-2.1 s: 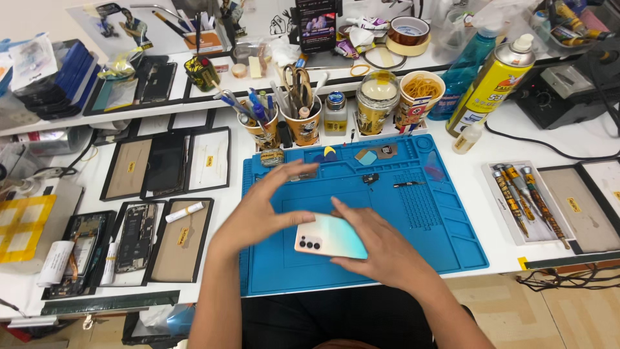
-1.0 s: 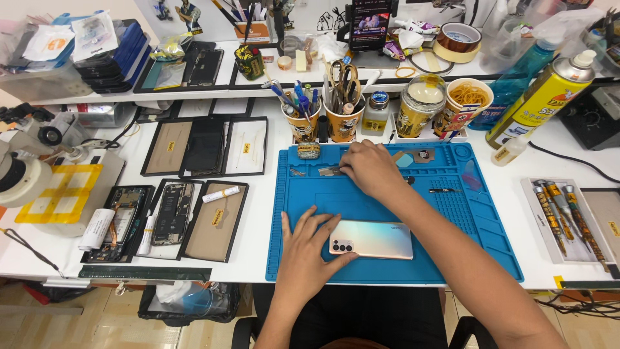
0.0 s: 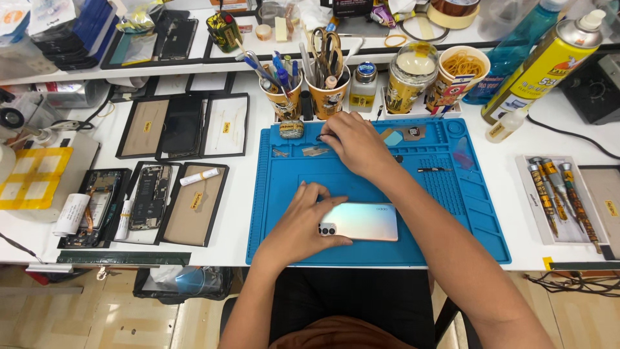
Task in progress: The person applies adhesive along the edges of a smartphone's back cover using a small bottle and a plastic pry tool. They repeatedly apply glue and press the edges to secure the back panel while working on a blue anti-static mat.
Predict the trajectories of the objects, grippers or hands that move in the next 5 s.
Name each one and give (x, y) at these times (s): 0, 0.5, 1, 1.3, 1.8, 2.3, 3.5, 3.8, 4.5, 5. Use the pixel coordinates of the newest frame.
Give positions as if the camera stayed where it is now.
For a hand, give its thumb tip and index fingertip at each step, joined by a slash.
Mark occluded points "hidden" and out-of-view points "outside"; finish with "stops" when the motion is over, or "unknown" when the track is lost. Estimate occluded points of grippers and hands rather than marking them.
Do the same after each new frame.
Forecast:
small black pry blade: (324, 138) (339, 119) hidden hidden hidden (363, 214) (372, 208) (373, 211) (380, 211) (380, 214)
left hand: (348, 244)/(346, 200) (350, 237)/(350, 216) (348, 240)/(349, 222) (348, 239)/(350, 223) (349, 237)/(350, 221) (348, 238)/(349, 220) (348, 237)/(349, 215) (348, 236)/(351, 215) (352, 241)/(354, 208) (348, 242)/(361, 225)
right hand: (325, 139)/(327, 136) (338, 127)/(336, 116) (386, 231)/(380, 230) (383, 226)/(378, 225) (386, 224)/(377, 224) (379, 225)/(375, 221) (373, 214)/(370, 210) (372, 215)/(371, 214) (509, 125)/(517, 130) (502, 120)/(528, 119)

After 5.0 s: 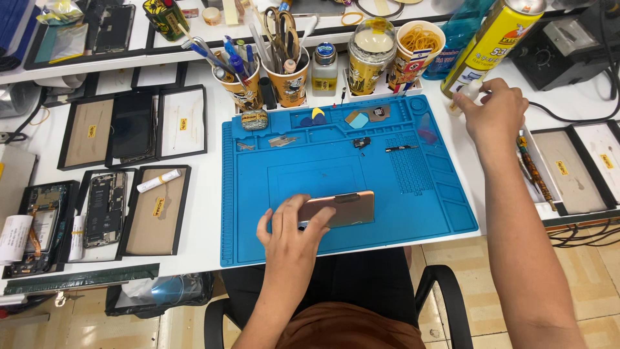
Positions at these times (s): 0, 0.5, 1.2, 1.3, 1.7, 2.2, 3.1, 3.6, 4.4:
small needle-tip bottle: (465, 97) (480, 130) (397, 226) (397, 223) (393, 218) (411, 214) (467, 106) stops
left hand: (320, 229)/(331, 211) (296, 231)/(343, 202) (309, 223)/(339, 188) (307, 224)/(339, 188) (305, 221)/(340, 188) (304, 222)/(341, 189) (302, 218)/(343, 190) (320, 227)/(317, 198) (315, 226)/(320, 226)
right hand: (456, 93)/(480, 90) (474, 126)/(507, 131) (381, 236)/(378, 205) (380, 235)/(379, 203) (378, 229)/(378, 197) (394, 227)/(391, 197) (365, 202)/(362, 182) (348, 199)/(340, 191) (344, 201)/(341, 197)

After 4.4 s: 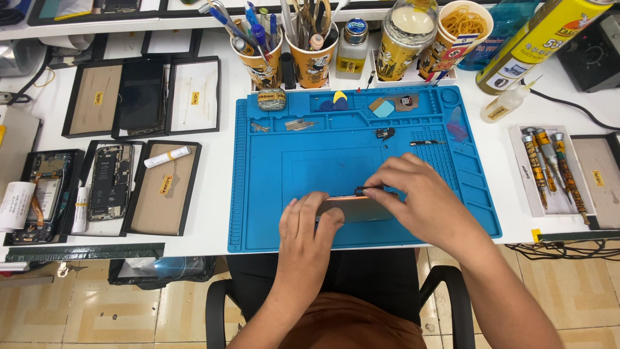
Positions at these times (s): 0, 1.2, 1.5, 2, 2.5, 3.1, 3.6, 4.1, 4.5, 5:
small black pry blade: (369, 190) (363, 196) (351, 202) (348, 201) (354, 200) (360, 201) (361, 202) (356, 208) (359, 208) (356, 203)
translucent purple plastic pick: (457, 128) (457, 128) (457, 128) (457, 128) (457, 128) (459, 127) (439, 150) (414, 179) (389, 208) (374, 206)
left hand: (332, 219)/(338, 220) (325, 223)/(336, 230) (326, 222)/(337, 231) (341, 227)/(342, 223) (347, 207)/(343, 199) (352, 206)/(349, 205) (352, 207)/(349, 206) (351, 211)/(345, 212) (353, 211)/(349, 214) (353, 209)/(344, 211)
right hand: (366, 195)/(362, 191) (362, 201)/(357, 197) (361, 206)/(356, 200) (355, 203)/(354, 205) (357, 206)/(355, 191) (452, 135)/(458, 128) (450, 129)/(458, 126) (484, 103)/(492, 102) (397, 213)/(390, 205) (379, 204)/(373, 203)

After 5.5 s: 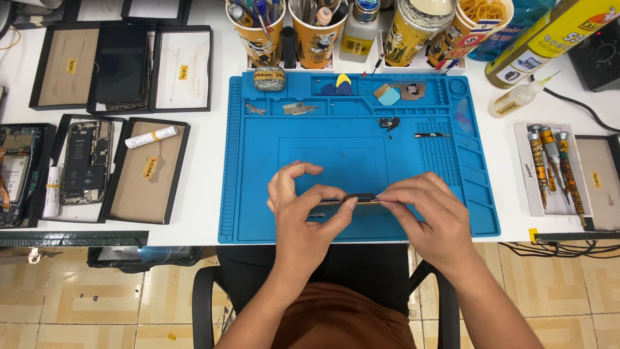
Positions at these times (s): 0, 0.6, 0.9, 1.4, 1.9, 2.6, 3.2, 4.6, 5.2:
small black pry blade: (360, 197) (360, 195) (360, 196) (361, 199) (359, 192) (359, 191) (358, 192) (348, 185) (348, 184)
left hand: (355, 202)/(346, 204) (355, 202)/(345, 204) (355, 202)/(345, 205) (355, 205)/(346, 206) (358, 199)/(345, 201) (357, 196)/(348, 199) (353, 195)/(347, 197) (344, 190)/(339, 195) (344, 192)/(339, 197)
right hand: (383, 199)/(377, 197) (382, 200)/(374, 199) (382, 201)/(373, 196) (382, 207)/(376, 204) (383, 203)/(379, 187) (384, 199)/(386, 180) (386, 201)/(389, 182) (378, 204)/(379, 184) (375, 205)/(370, 184)

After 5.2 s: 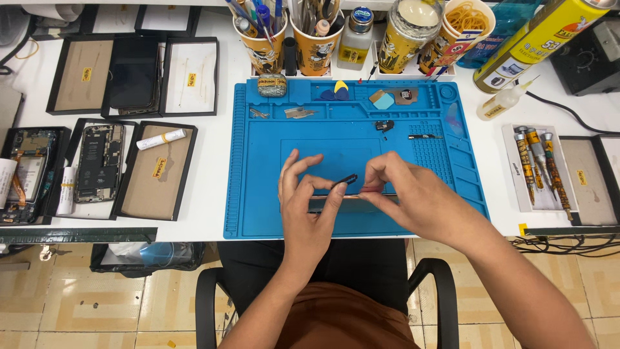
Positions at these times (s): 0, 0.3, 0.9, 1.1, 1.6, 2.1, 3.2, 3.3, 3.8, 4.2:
iridescent smartphone: (354, 204) (353, 205) (355, 204) (356, 206) (353, 206) (354, 207) (349, 191) (350, 191) (357, 188) (329, 179)
small black pry blade: (346, 180) (345, 181) (346, 184) (340, 186) (339, 185) (309, 106) (310, 111) stops
translucent purple plastic pick: (372, 187) (373, 189) (373, 187) (372, 187) (371, 186) (369, 185) (358, 160) (360, 160) (367, 156) (363, 161)
left hand: (343, 186)/(338, 191) (343, 186)/(336, 192) (344, 188)/(337, 193) (345, 190)/(339, 193) (345, 191)/(337, 195) (343, 196)/(343, 197) (339, 163)/(335, 167) (341, 164)/(336, 168) (352, 156)/(344, 162) (252, 148)/(297, 113)
right hand: (371, 199)/(366, 179) (373, 202)/(371, 177) (359, 207)/(355, 168) (358, 187)/(350, 178) (341, 183)/(338, 188) (306, 98)/(308, 103) (366, 211)/(362, 173) (367, 211)/(362, 174) (362, 208)/(364, 172) (332, 213)/(364, 185)

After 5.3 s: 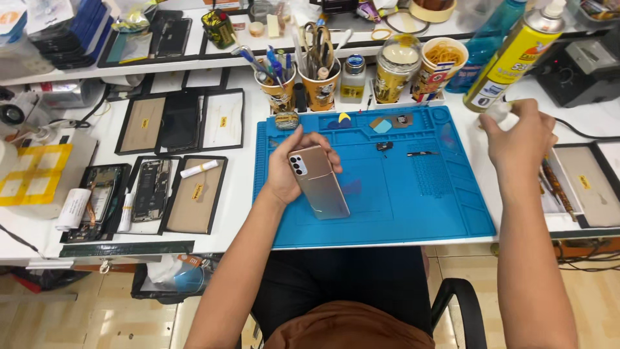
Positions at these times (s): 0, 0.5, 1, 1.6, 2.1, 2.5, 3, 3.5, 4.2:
small needle-tip bottle: (495, 115) (375, 228) (371, 224) (370, 220) (511, 159) (513, 151) (491, 151) stops
left hand: (301, 126)/(328, 149) (295, 124)/(325, 150) (301, 132)/(325, 151) (302, 135)/(325, 152) (298, 129)/(322, 146) (305, 129)/(333, 150) (300, 126)/(333, 150) (292, 123)/(333, 147) (283, 123)/(331, 146)
right hand: (482, 118)/(509, 110) (361, 232)/(361, 208) (356, 227)/(359, 200) (356, 224)/(359, 199) (494, 159)/(523, 146) (492, 160)/(541, 137) (356, 190)/(352, 190) (350, 189)/(348, 191) (348, 189)/(346, 194)

